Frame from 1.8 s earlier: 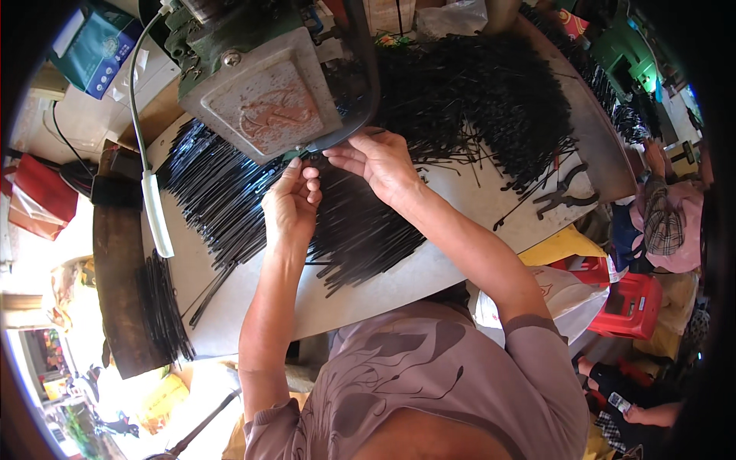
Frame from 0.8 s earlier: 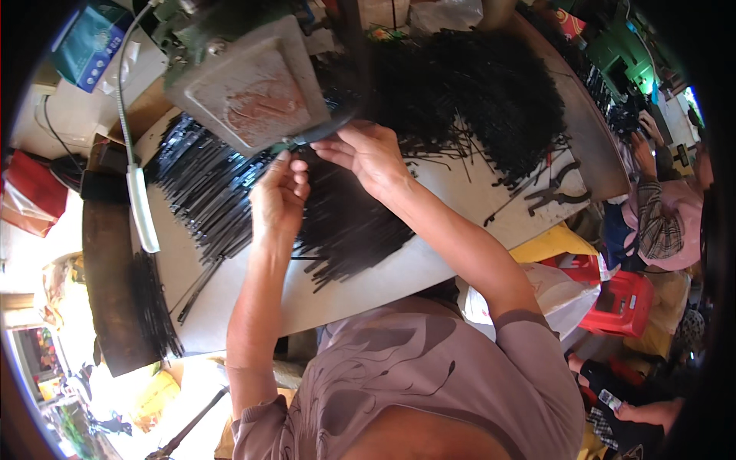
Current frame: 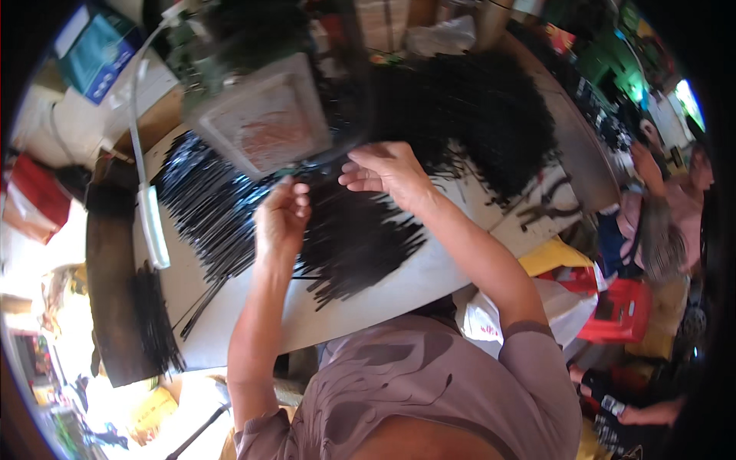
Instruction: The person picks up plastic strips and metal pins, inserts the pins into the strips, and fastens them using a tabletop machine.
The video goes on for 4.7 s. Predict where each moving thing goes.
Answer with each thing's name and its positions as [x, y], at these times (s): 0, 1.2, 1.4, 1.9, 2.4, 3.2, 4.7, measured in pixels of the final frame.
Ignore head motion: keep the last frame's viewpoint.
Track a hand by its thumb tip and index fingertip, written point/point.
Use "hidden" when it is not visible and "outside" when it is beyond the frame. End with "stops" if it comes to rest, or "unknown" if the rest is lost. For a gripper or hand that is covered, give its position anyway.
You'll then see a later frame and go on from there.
small bunch of black strips: hidden hidden hidden hidden [494, 273] [471, 288] hidden
left hand: [282, 180]/[289, 181] [291, 218]/[292, 230] [309, 211]/[304, 223] [445, 243]/[435, 247] [481, 276]/[474, 271] [468, 292]/[469, 288] [462, 279]/[471, 270]
right hand: [354, 153]/[350, 157] [388, 242]/[402, 238] [425, 250]/[440, 246] [513, 249]/[536, 242] [615, 448]/[611, 447] [605, 447]/[603, 447] [466, 237]/[464, 240]

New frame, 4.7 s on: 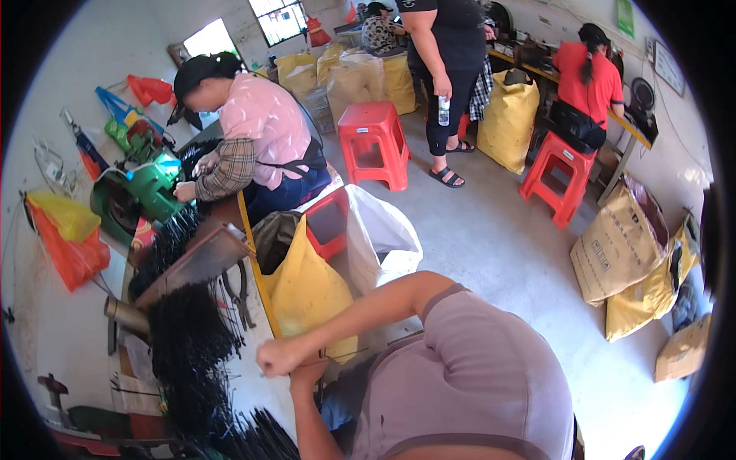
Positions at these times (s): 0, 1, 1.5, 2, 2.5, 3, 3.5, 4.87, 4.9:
thin black rod with end clip: hidden [361, 318] [414, 65] [387, 134] [427, 155] [414, 159] hidden [387, 198] [388, 199]
left hand: [325, 356]/[319, 345] [328, 357]/[322, 351] [327, 359]/[323, 356] [326, 362]/[320, 359] [325, 361]/[320, 361] [326, 361]/[319, 360] stops
right hand: [268, 373]/[273, 372] [303, 319]/[297, 323] outside [347, 89]/[326, 100] [425, 112]/[420, 115] [402, 103]/[394, 106] [285, 230]/[282, 230] [363, 147]/[354, 151] [364, 147]/[355, 152]

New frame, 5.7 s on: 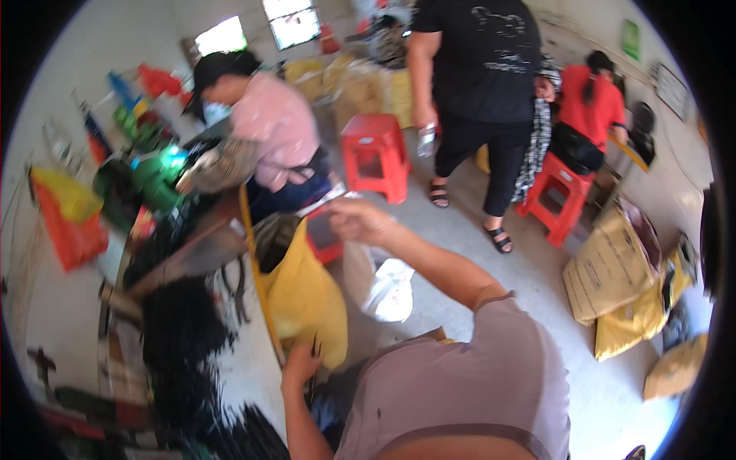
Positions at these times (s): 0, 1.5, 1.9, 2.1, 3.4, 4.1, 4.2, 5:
thin black rod with end clip: hidden [371, 331] [321, 332] [293, 332] outside [240, 423] [238, 424] [235, 429]
small bunch of black strips: [315, 355] hidden hidden [321, 377] outside outside outside outside
left hand: [318, 356]/[316, 350] [323, 347]/[317, 341] [323, 322]/[324, 321] [321, 360]/[319, 353] outside outside outside outside
right hand: [337, 203]/[331, 210] [323, 352]/[315, 353] [317, 327]/[306, 326] [270, 326]/[257, 328] outside [212, 449]/[220, 449] [212, 451]/[220, 450] [213, 458]/[222, 458]

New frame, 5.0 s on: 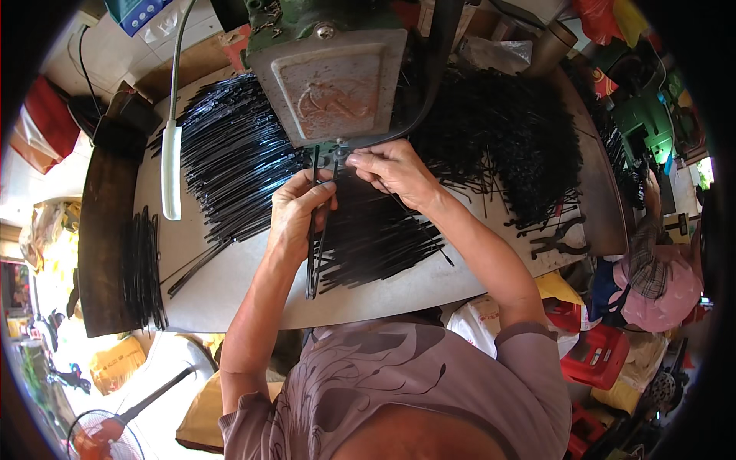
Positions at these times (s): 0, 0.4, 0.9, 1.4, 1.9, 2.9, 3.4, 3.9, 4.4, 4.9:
small bunch of black strips: [316, 228] [318, 229] [322, 221] [270, 194] stops
left hand: [333, 184]/[331, 176] [332, 185]/[332, 179] [333, 183]/[333, 176] [242, 204]/[247, 188] [149, 131]/[132, 111] [127, 162]/[113, 137] [117, 182]/[101, 162] [147, 179]/[133, 146] [153, 170]/[139, 143] [151, 163]/[140, 135]
right hand: [353, 158]/[353, 170] [353, 158]/[354, 171] [352, 157]/[356, 170] [364, 162]/[364, 173] [367, 160]/[369, 171] [373, 146]/[373, 156] [380, 143]/[379, 152] [365, 156]/[364, 165] [363, 157]/[362, 167] [360, 159]/[359, 169]

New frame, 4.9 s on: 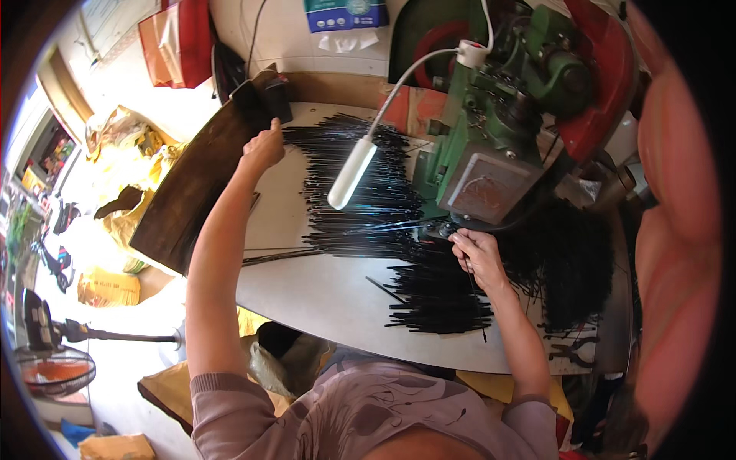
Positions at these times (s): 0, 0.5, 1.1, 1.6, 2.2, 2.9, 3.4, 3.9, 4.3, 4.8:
thin black rod with end clip: [474, 287] [468, 284] [472, 291] [462, 286] [463, 291] [456, 298] [447, 294] [441, 291] [430, 285] hidden
small bunch of black strips: [385, 228] [385, 228] [385, 228] [380, 224] [398, 241] [408, 267] [417, 270] [423, 270] [420, 270] [327, 254]
left hand: [273, 147]/[273, 118] [269, 146]/[274, 119] [281, 152]/[277, 124] [371, 230]/[370, 212] [399, 245]/[397, 237] [416, 258]/[413, 255] [428, 249]/[426, 252] [434, 247]/[430, 250] [434, 248]/[430, 249] [358, 241]/[353, 242]
right hand: [455, 233]/[450, 241] [451, 231]/[447, 239] [453, 233]/[448, 241] [446, 230]/[446, 242] [448, 232]/[446, 245] [448, 239]/[443, 247] [447, 236]/[442, 243] [444, 234]/[442, 244] [446, 235]/[440, 243] [493, 256]/[488, 256]

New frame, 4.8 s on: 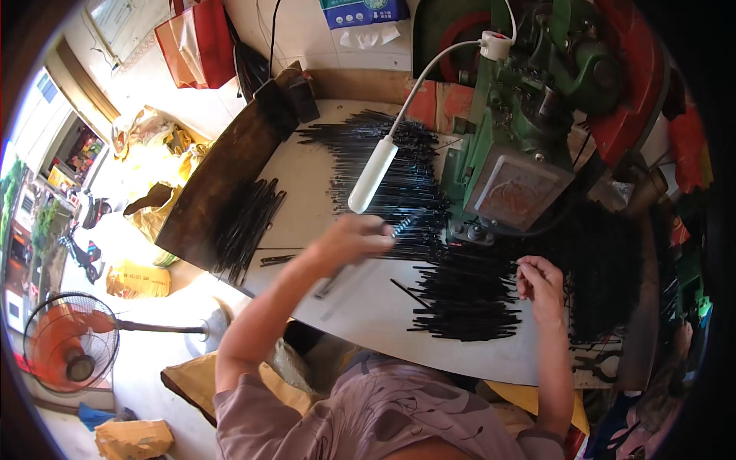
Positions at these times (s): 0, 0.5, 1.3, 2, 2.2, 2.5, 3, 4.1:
small bunch of black strips: [357, 258] [280, 252] [264, 225] [289, 243] stops
left hand: [389, 244]/[384, 244] [281, 249]/[277, 236] [256, 217]/[254, 196] [455, 256]/[464, 250] [459, 258]/[469, 251] [460, 254]/[461, 252] [462, 258]/[466, 253] [467, 268]/[466, 263]
right hand: [526, 264]/[521, 264] [645, 346]/[668, 334] [568, 310]/[568, 299] [543, 284]/[544, 277] [518, 266]/[521, 268] [526, 274]/[527, 273] [520, 267]/[518, 265] [501, 255]/[496, 260]

